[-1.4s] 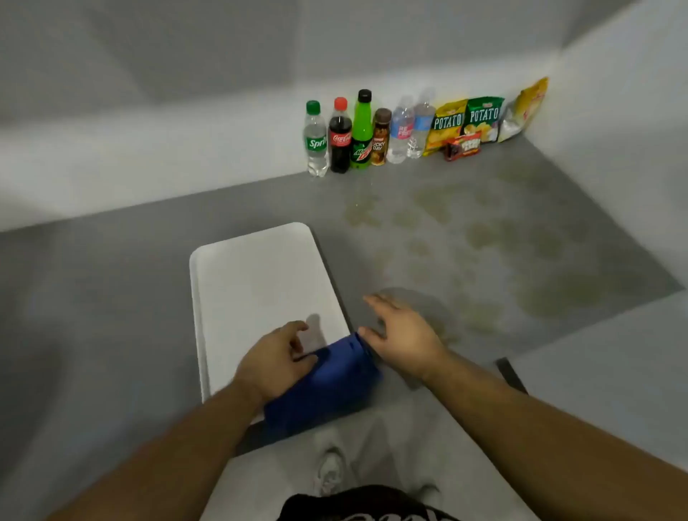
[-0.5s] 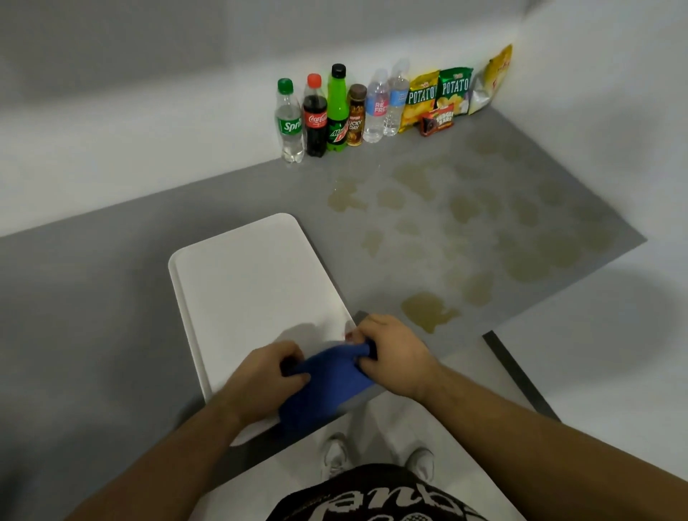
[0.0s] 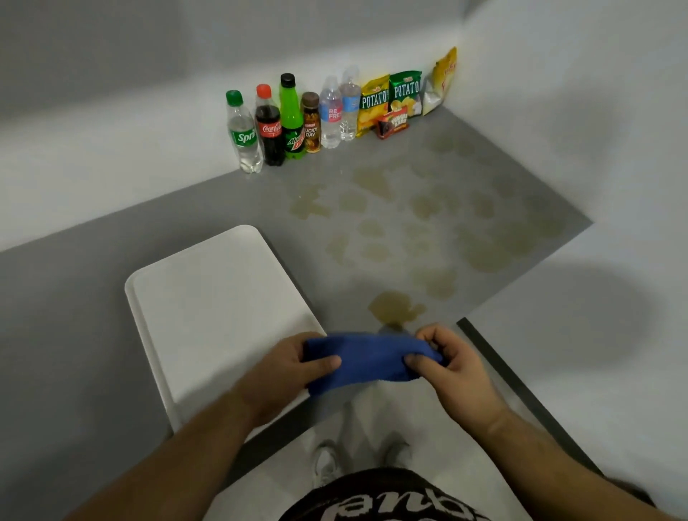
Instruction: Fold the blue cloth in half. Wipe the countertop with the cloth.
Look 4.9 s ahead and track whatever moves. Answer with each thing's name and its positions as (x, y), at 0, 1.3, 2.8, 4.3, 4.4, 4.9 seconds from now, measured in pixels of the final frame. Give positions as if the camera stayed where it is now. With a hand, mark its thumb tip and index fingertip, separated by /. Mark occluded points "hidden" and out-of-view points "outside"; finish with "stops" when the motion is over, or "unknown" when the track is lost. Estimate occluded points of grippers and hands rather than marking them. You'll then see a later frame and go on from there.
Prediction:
blue cloth: (371, 359) (384, 351) (407, 330) (390, 318) (392, 311) (392, 302)
left hand: (338, 362)/(337, 345) (336, 317)/(333, 309) (334, 318)/(329, 299) (326, 312)/(319, 288) stops
right hand: (411, 359)/(415, 356) (358, 359)/(366, 327) (379, 342)/(386, 303) (358, 325)/(359, 292) (358, 316)/(361, 283) (362, 309)/(356, 280)

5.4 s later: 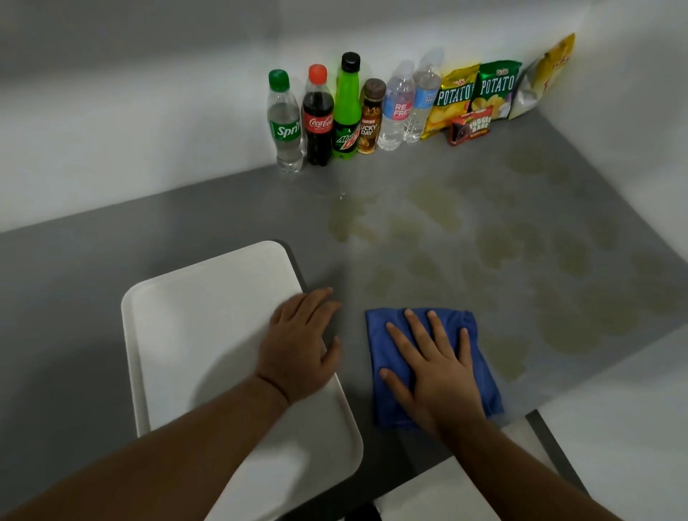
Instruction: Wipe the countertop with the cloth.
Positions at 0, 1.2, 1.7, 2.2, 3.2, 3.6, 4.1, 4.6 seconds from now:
blue cloth: (429, 365) (412, 316) (410, 313) (397, 300) (394, 288) (381, 288) (376, 283) (369, 272)
left hand: (335, 337)/(332, 304) (315, 302)/(315, 270) (314, 303)/(316, 271) (319, 299)/(316, 270) (299, 256)/(292, 228) stops
right hand: (386, 369)/(395, 325) (372, 315)/(382, 276) (373, 315)/(377, 277) (361, 303)/(363, 265) (360, 289)/(367, 252) (348, 295)/(350, 259) (345, 293)/(344, 258) (337, 277)/(339, 243)

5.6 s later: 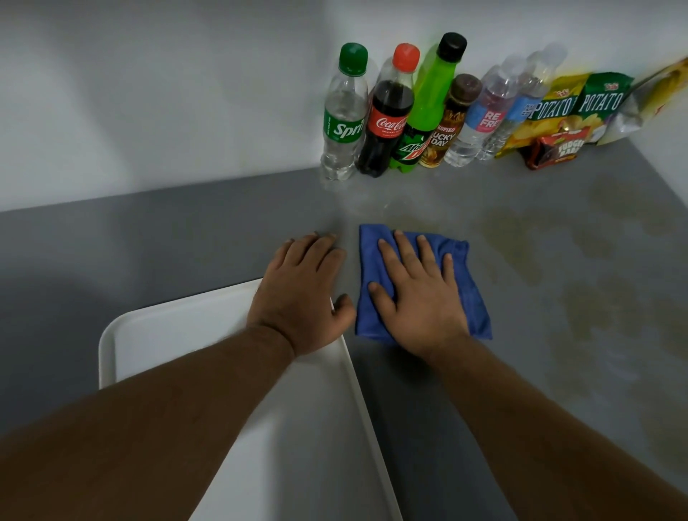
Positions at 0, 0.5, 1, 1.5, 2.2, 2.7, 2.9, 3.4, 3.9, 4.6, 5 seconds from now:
blue cloth: (420, 285) (425, 273) (426, 257) (430, 251) (407, 254) (405, 250) (414, 277) (412, 287) (432, 329) (494, 455) (499, 471)
left hand: (343, 300)/(334, 259) (343, 299)/(335, 259) (341, 301)/(334, 259) (342, 301)/(335, 258) (341, 301)/(332, 256) (339, 300)/(331, 257) (335, 301)/(330, 255) (329, 290)/(331, 260) (337, 293)/(332, 259) (340, 300)/(335, 260) (426, 362)/(425, 324)
right hand: (374, 280)/(385, 240) (383, 265)/(393, 226) (385, 247)/(398, 211) (392, 240)/(399, 207) (367, 249)/(369, 213) (364, 243)/(366, 206) (378, 279)/(373, 241) (371, 284)/(373, 245) (390, 320)/(396, 279) (451, 442)/(455, 387) (454, 453)/(461, 398)

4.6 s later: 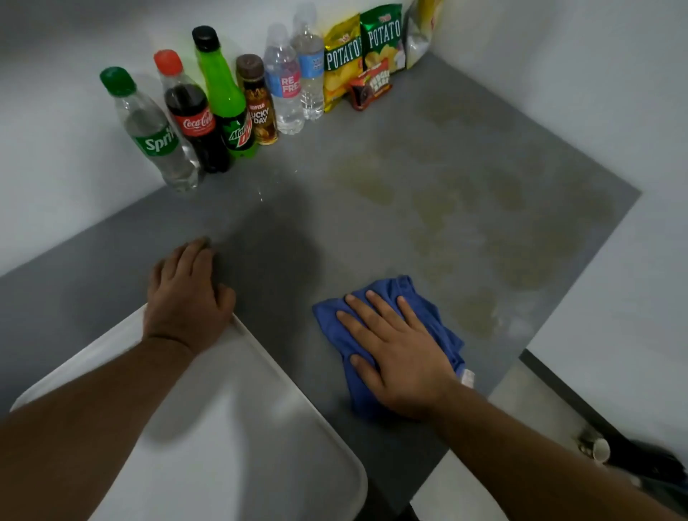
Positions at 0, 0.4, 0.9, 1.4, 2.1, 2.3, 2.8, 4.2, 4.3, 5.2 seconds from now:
blue cloth: (389, 344) (397, 354) (437, 358) (466, 337) (475, 339) (493, 322) (490, 320) (457, 264) (458, 277) (446, 237)
left hand: (222, 287)/(210, 257) (310, 301)/(304, 273) (362, 324)/(354, 294) (363, 324)/(353, 292) (384, 311)/(372, 278) (384, 310)/(372, 277) (384, 311)/(373, 277) (383, 308)/(371, 268) (383, 306)/(371, 266) (348, 246)/(333, 221)
right hand: (354, 351)/(345, 310) (359, 358)/(353, 316) (394, 358)/(397, 314) (422, 332)/(427, 288) (441, 344)/(436, 299) (463, 325)/(458, 282) (456, 335)/(446, 287) (415, 266)/(419, 229) (420, 284)/(418, 246) (406, 238)/(408, 204)

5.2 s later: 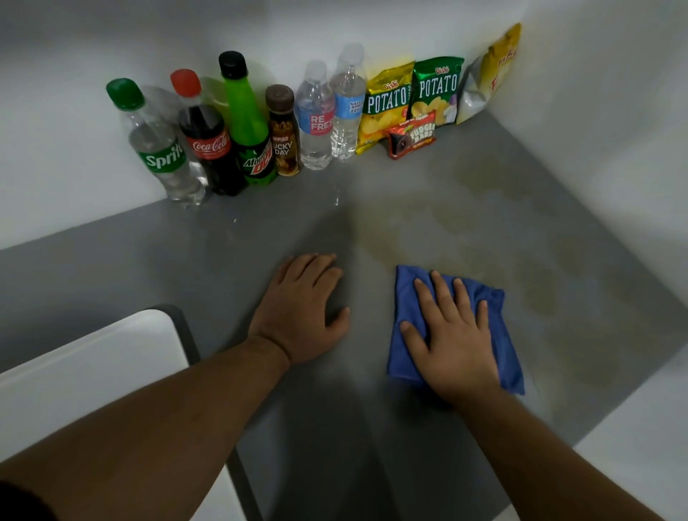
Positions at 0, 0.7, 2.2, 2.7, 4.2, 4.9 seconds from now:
blue cloth: (454, 331) (433, 321) (410, 264) (418, 254) (398, 247) (406, 223)
left hand: (341, 311)/(333, 277) (341, 310)/(333, 275) (342, 312)/(325, 271) (317, 258)/(300, 229) (309, 251)/(293, 221) (309, 250)/(294, 221)
right hand: (407, 320)/(421, 278) (387, 325)/(394, 280) (368, 261)/(376, 224) (375, 252)/(382, 217) (367, 253)/(361, 221) (368, 224)/(372, 192)

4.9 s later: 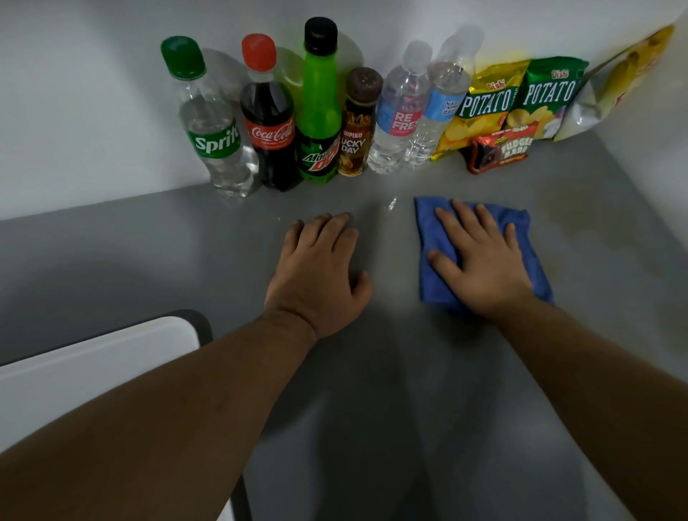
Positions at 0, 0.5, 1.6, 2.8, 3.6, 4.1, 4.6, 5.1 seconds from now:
blue cloth: (480, 256) (493, 287) (548, 416) (594, 495) outside (644, 512) (640, 490) (622, 438)
left hand: (362, 272)/(348, 233) (364, 273)/(348, 233) (435, 368)/(439, 337) (436, 369)/(434, 337) (511, 398)/(504, 356) (517, 398)/(507, 356) (514, 397)/(509, 357) (510, 397)/(507, 355)
right hand: (434, 250)/(442, 209) (453, 282)/(454, 239) (506, 399)/(511, 348) (545, 459)/(560, 405) outside/(599, 464) (597, 508)/(593, 440) (585, 475)/(583, 411) (567, 417)/(576, 366)

